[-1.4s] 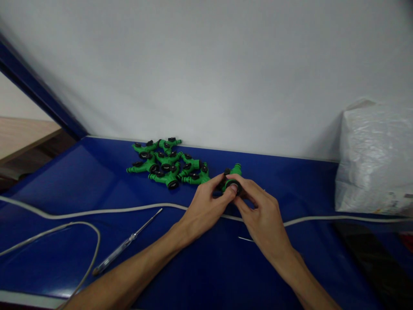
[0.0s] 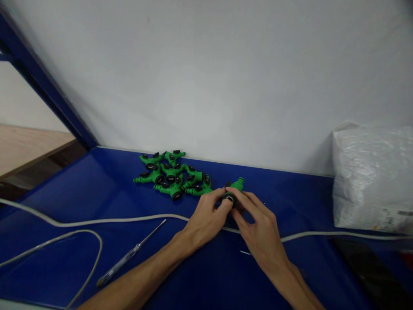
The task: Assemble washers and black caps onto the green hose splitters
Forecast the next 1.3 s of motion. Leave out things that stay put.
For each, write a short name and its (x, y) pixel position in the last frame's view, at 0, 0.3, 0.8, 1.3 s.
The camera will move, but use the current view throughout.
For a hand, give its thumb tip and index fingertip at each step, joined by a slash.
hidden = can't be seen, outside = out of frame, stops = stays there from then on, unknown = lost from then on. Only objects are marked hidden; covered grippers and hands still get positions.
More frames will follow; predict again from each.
green hose splitter with black caps: (233, 192) (236, 193) (235, 191) (232, 183)
left hand: (230, 198)/(240, 201) (229, 187)/(239, 192) (234, 185)/(236, 187) (236, 187)/(238, 193)
right hand: (233, 205)/(225, 189) (231, 201)/(230, 185) (240, 197)/(230, 182) (239, 196)/(239, 182)

